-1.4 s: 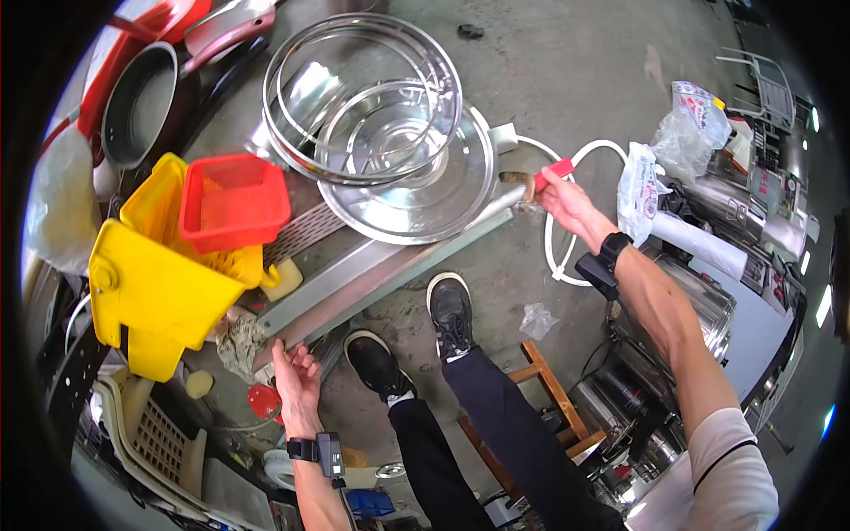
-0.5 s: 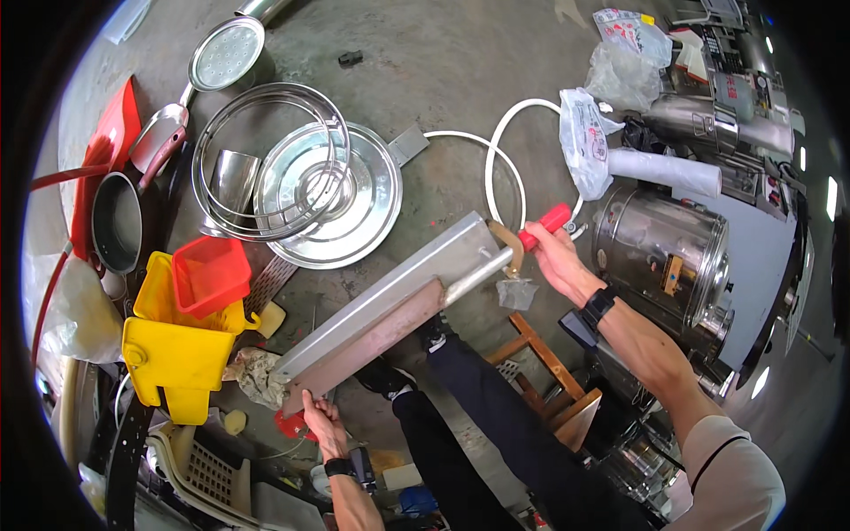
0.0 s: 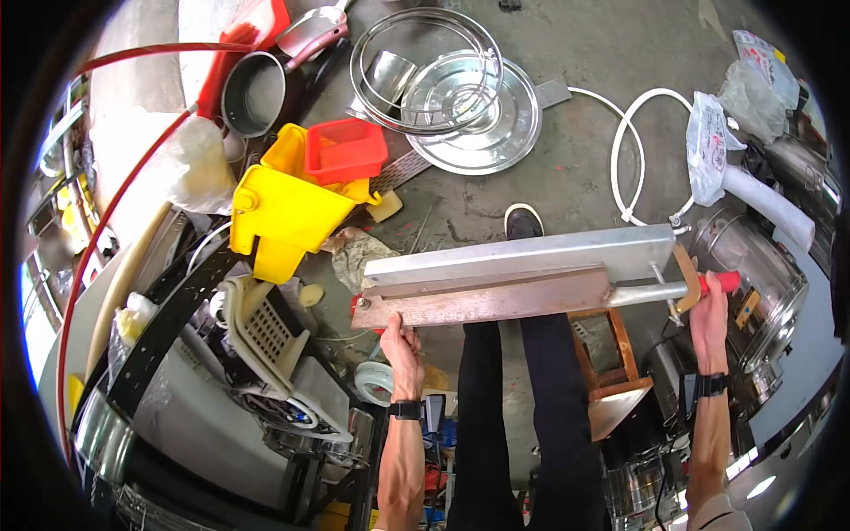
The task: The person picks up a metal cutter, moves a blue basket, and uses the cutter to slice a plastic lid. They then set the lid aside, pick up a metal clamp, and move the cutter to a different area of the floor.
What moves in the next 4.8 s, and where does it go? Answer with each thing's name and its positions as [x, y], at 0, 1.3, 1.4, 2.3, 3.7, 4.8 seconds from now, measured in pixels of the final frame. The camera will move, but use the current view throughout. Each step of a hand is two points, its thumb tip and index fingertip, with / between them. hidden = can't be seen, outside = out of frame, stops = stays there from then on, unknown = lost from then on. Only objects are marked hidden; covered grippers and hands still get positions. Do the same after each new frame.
metal lever cutter with red handle: [518, 281] [548, 504] [542, 506] [542, 466] [547, 408] [556, 408]
metal C-clamp: [681, 281] [523, 526] [510, 530] [496, 502] [511, 431] [524, 436]
left hand: [390, 310]/[399, 333] [595, 493]/[578, 502] [601, 493]/[587, 502] [592, 455]/[593, 457] [590, 417]/[592, 410] [557, 428]/[559, 423]
right hand: [711, 273]/[705, 268] outside outside [478, 503]/[478, 502] [502, 428]/[497, 429] [520, 436]/[523, 439]

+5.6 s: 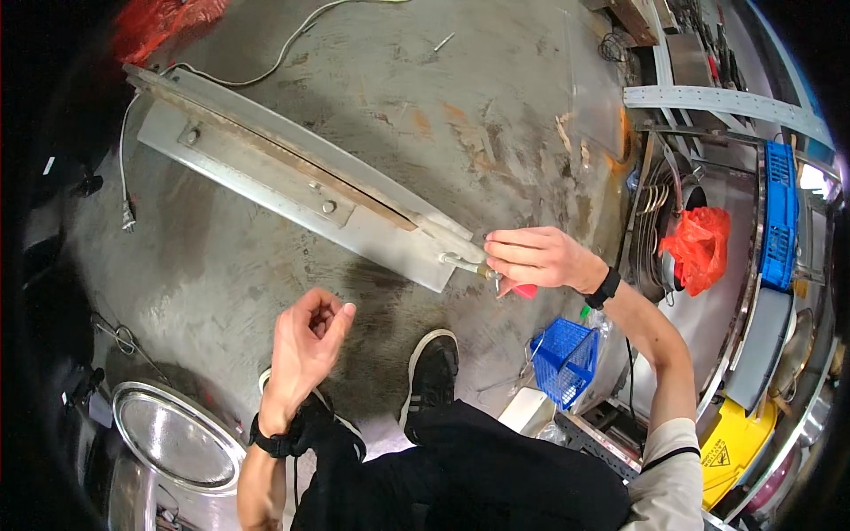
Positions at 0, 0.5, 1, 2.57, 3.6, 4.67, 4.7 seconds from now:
metal lever cutter with red handle: [308, 186] [308, 186] [303, 170] [516, 211] [525, 129] [533, 140] [534, 139]
metal C-clamp: [483, 269] [483, 268] [483, 260] [559, 387] [499, 231] [511, 256] [511, 256]
left hand: [350, 304]/[336, 318] [383, 316]/[366, 321] [393, 327]/[375, 320] [494, 322]/[480, 301] [378, 300]/[367, 277] [430, 319]/[424, 300] [432, 321]/[425, 302]
right hand: [504, 284]/[498, 260] [509, 283]/[500, 257] [499, 277]/[505, 271] [540, 411]/[542, 422] [463, 267]/[454, 287] [475, 280]/[482, 301] [475, 280]/[482, 301]

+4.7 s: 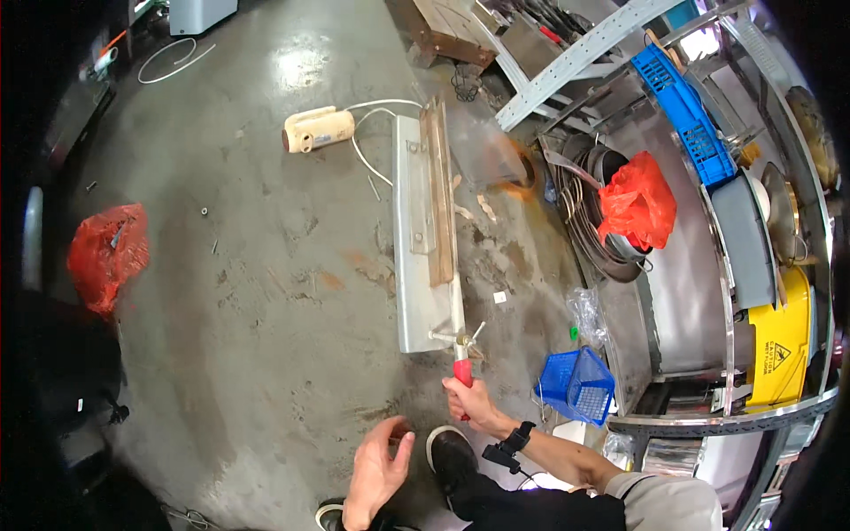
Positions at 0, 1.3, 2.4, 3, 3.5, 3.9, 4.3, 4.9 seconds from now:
metal lever cutter with red handle: [429, 236] [427, 250] [418, 261] stops
left hand: [411, 432]/[401, 419] [387, 443]/[377, 428] [470, 390]/[464, 400] [462, 414]/[448, 406] [470, 425]/[450, 413] [467, 414]/[450, 401] [472, 406]/[450, 403] [471, 398]/[452, 401]
right hand: [445, 377]/[459, 390] [484, 338]/[495, 333] [477, 363]/[470, 350] [442, 378]/[454, 359] [446, 373]/[454, 365] [464, 357]/[479, 344] [458, 331]/[483, 336] [468, 327]/[477, 326]

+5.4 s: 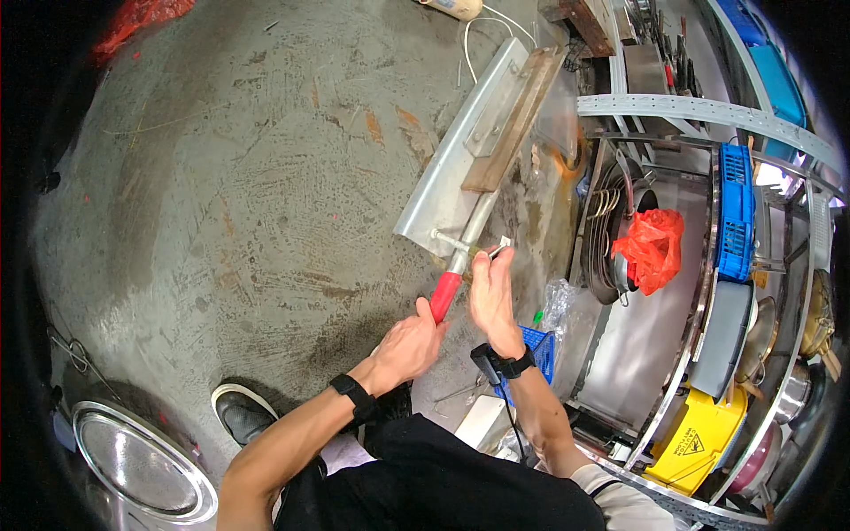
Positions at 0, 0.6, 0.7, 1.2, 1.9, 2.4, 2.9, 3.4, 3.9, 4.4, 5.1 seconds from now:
metal C-clamp: [474, 252] [475, 251] [475, 252] [476, 254] [460, 245] [448, 242] [449, 239] [446, 240] [450, 241] [468, 247] [453, 243]
right hand: [483, 248]/[488, 252] [481, 252]/[491, 242] [480, 253]/[491, 241] [478, 256]/[489, 236] [479, 224]/[486, 226] [478, 223]/[480, 239] [477, 223]/[471, 239] [473, 225]/[472, 238] [468, 228]/[473, 237] [493, 223]/[477, 232] [475, 221]/[477, 234]

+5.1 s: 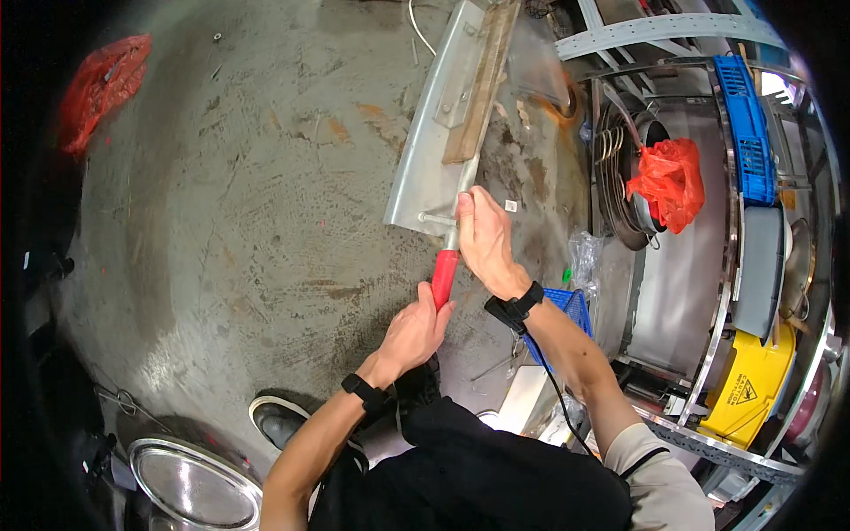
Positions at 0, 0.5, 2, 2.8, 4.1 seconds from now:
metal C-clamp: [445, 220] [445, 221] [457, 234] [455, 237] [473, 253]
right hand: [460, 193]/[468, 205] [454, 200]/[463, 207] [487, 242]/[467, 213] [474, 247]/[463, 220] [494, 267]/[498, 242]

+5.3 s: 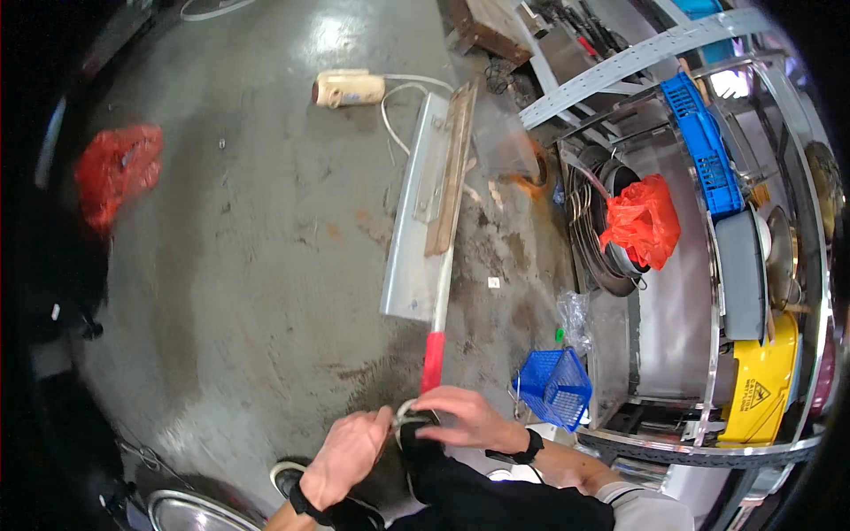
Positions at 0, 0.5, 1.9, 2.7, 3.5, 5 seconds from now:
metal lever cutter with red handle: [429, 212] [436, 206] [434, 206] [437, 207] [441, 215] [420, 232]
metal C-clamp: [404, 416] [265, 391] [216, 405] stops
left hand: [388, 433]/[381, 421] [266, 402]/[257, 402] [394, 310]/[369, 307] [335, 332]/[332, 363] [356, 343]/[338, 333] [346, 377]/[328, 385]
right hand: [425, 425]/[419, 405] [423, 338]/[424, 355] [487, 336]/[495, 356] [417, 341]/[426, 353] [376, 354]/[383, 374] [340, 441]/[335, 436]

